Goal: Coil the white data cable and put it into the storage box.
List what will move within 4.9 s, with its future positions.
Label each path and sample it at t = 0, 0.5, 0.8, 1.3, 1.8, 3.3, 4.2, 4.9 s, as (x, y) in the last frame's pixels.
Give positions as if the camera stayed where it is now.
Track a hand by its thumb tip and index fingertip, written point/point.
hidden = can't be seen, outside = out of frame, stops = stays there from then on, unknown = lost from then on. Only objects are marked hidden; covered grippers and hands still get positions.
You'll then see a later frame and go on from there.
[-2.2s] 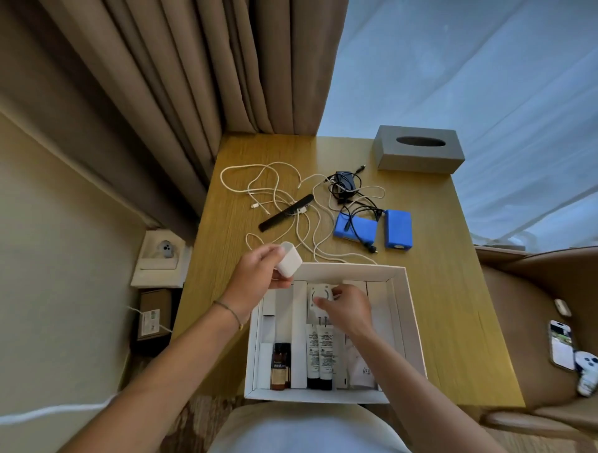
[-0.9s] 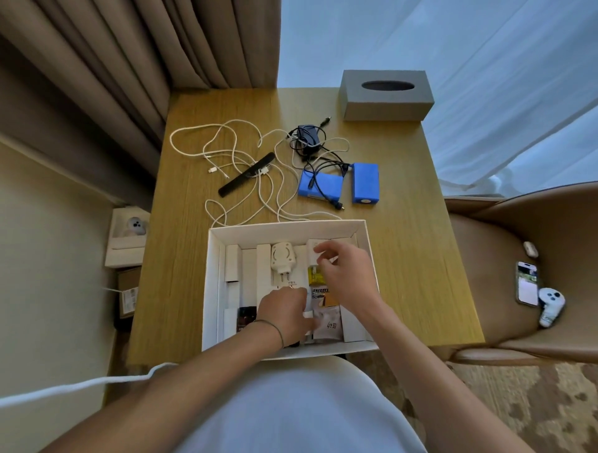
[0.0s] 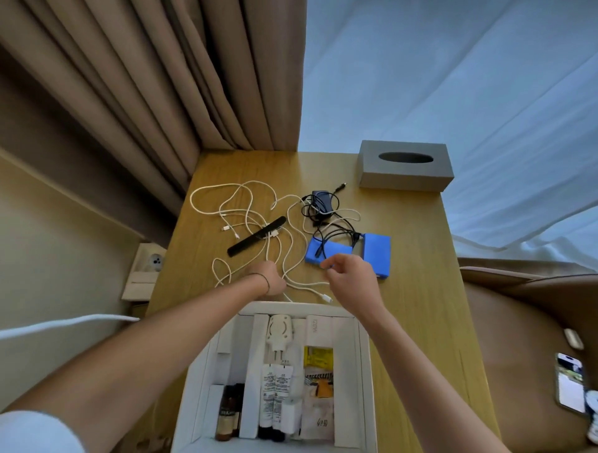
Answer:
long white data cable: (278, 264) (285, 260) (268, 248) (238, 263) (234, 223) (176, 254) (210, 307) (164, 254)
left hand: (280, 282)/(272, 286) (289, 253)/(287, 268) (260, 224)/(270, 241) (171, 195)/(190, 210) (226, 226)/(252, 242) (145, 212)/(177, 236) (228, 321)/(219, 340) (159, 220)/(180, 261)
right hand: (331, 269)/(322, 265) (304, 273)/(307, 234) (255, 269)/(257, 242) (269, 261)/(273, 277) (242, 212)/(258, 241) (195, 303)/(197, 323) (234, 274)/(244, 289) (176, 333)/(187, 355)

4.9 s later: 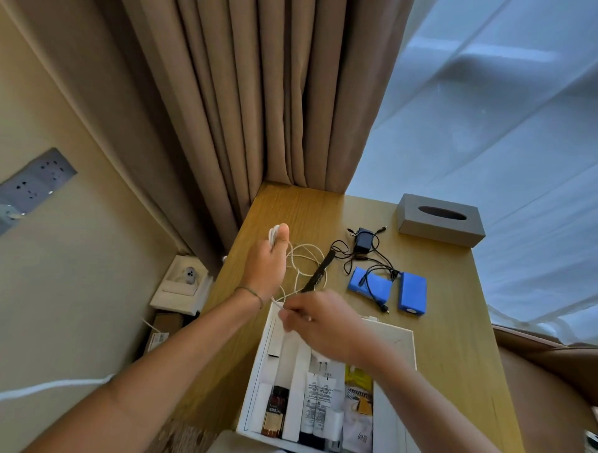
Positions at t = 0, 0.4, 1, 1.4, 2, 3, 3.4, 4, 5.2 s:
long white data cable: (276, 248) (318, 276) (269, 246) (319, 290) (276, 266) (311, 345) (315, 365) (303, 351) (288, 341)
left hand: (283, 221)/(284, 256) (337, 272)/(325, 302) (273, 218)/(287, 242) (343, 292)/(330, 317) (281, 236)/(295, 262) (323, 311)/(330, 335) (328, 327)/(338, 364) (259, 332)/(269, 326) (295, 363)/(301, 360)
right hand: (283, 308)/(287, 329) (330, 240)/(337, 259) (273, 319)/(280, 339) (334, 239)/(337, 253) (296, 322)/(285, 336) (321, 313)/(313, 309) (330, 339)/(318, 333) (317, 334)/(307, 332) (302, 348)/(300, 349)

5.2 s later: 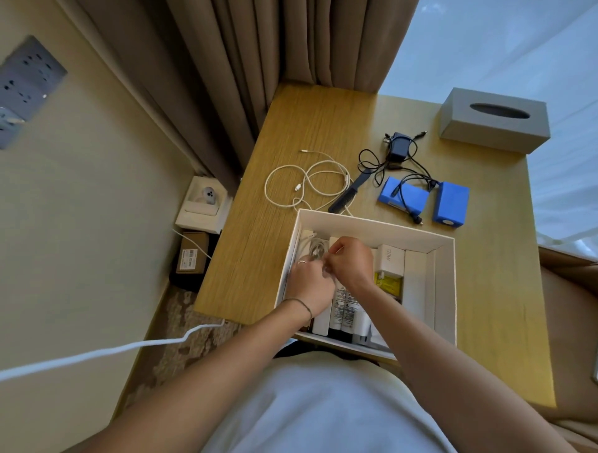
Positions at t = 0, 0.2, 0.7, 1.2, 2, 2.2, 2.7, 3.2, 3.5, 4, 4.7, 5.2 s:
long white data cable: (316, 250) (315, 252) (316, 254) (315, 260) (315, 264) (316, 261) (318, 254) (317, 260) stops
thick white USB cable: (305, 184) (305, 184) (305, 184) (305, 184) (305, 184) (305, 184) (305, 184) (305, 184) (310, 180) (310, 182) (321, 162) (342, 136)
left hand: (324, 270)/(329, 267) (330, 273)/(324, 246) (325, 275)/(319, 252) (344, 294)/(330, 275) (339, 297)/(321, 272) (326, 297)/(318, 268) (325, 289)/(315, 289) (300, 174)/(304, 187) (303, 169)/(297, 184) (317, 180)/(306, 183) (336, 152)/(342, 163) (354, 106)/(359, 114)
right hand: (330, 257)/(328, 258) (329, 252)/(329, 260) (334, 256)/(325, 252) (343, 264)/(318, 246) (327, 271)/(312, 252) (333, 276)/(313, 252) (336, 266)/(310, 255) (353, 178)/(333, 175) (346, 175)/(331, 171) (343, 181)/(328, 177) (344, 173)/(357, 103) (386, 112)/(370, 144)

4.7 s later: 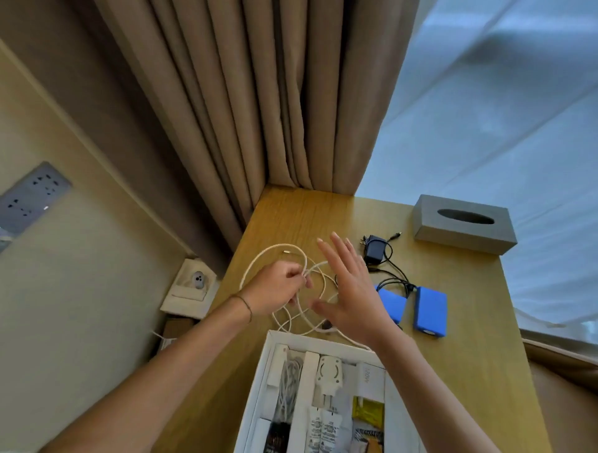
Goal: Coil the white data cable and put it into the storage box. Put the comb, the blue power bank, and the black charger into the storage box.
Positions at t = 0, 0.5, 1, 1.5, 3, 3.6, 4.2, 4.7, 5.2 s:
thick white USB cable: (294, 276) (303, 271) (285, 275) (258, 272) (288, 343) (332, 387) (323, 394) (324, 429) (304, 436)
left hand: (303, 276)/(308, 288) (298, 272)/(308, 270) (301, 274)/(284, 256) (256, 245)/(269, 250) (288, 324)/(318, 338) (343, 374)/(347, 398) (335, 390)/(321, 360) outside/(320, 411) (299, 402)/(325, 376)
right hand: (308, 302)/(317, 239) (333, 269)/(322, 294) (290, 313)/(273, 311) (309, 345)/(311, 350) (292, 404)/(310, 325) (332, 419)/(339, 384) (348, 413)/(350, 407) outside/(324, 391) (361, 386)/(353, 370)

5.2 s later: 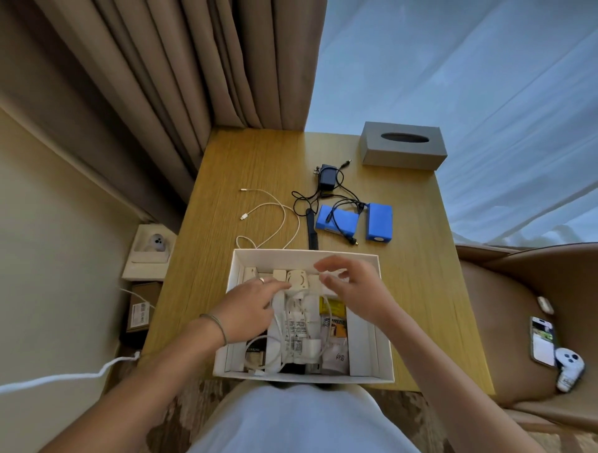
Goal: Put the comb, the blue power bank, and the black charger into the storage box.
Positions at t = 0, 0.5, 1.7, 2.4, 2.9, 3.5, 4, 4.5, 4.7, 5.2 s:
thick white USB cable: (278, 329) (254, 314) stops
black comb: (311, 230) (313, 230) (311, 256) (316, 314) stops
blue power bank: (379, 221) (379, 221) (379, 221) (379, 221) (384, 217) (382, 213) (410, 209) (402, 205) (385, 213) (321, 281)
blue power bank: (337, 220) (337, 220) (337, 220) (337, 220) (337, 220) (336, 222) (342, 225) (337, 180) (317, 164) (264, 196)
left hand: (270, 300)/(291, 277) (243, 251)/(253, 246) (251, 258)/(252, 253) (278, 238)/(283, 235) (339, 224)/(343, 226) (316, 221)/(327, 199) (342, 234)/(341, 208) (355, 179)/(340, 171) (327, 158)/(322, 151) (262, 185)/(277, 178)
right hand: (321, 274)/(314, 264) (323, 230)/(324, 235) (323, 262)/(322, 268) (341, 270)/(340, 282) (385, 227)/(395, 216) (375, 215)/(391, 199) (401, 212)/(416, 192) (388, 216)/(415, 171) (378, 235)/(393, 177) (332, 303)/(308, 253)

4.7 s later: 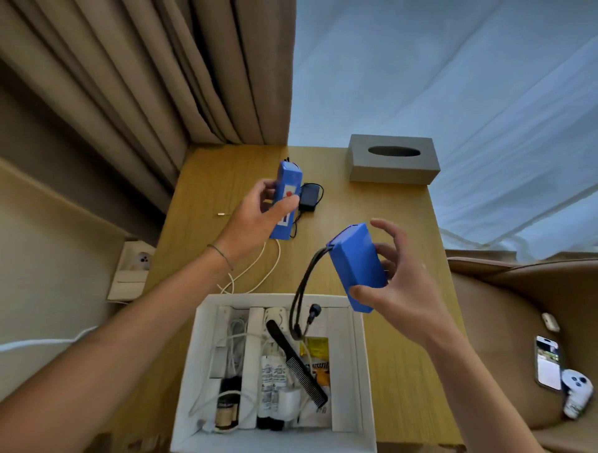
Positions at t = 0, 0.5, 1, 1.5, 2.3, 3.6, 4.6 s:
blue power bank: (359, 266) (294, 335) (296, 328) (304, 325) stops
blue power bank: (286, 200) (216, 253) (208, 291) (234, 310) (310, 405) (325, 416) hidden
left hand: (295, 196)/(290, 187) (207, 248)/(229, 233) (196, 285)/(224, 273) (232, 343)/(243, 281) (268, 324)/(258, 349) (290, 369)/(295, 366) (299, 202)/(303, 199)
right hand: (351, 292)/(368, 222) (305, 362)/(278, 304) (313, 333)/(290, 301) (288, 289)/(269, 308) (318, 404)/(316, 377) (337, 372)/(338, 371) (354, 216)/(343, 215)

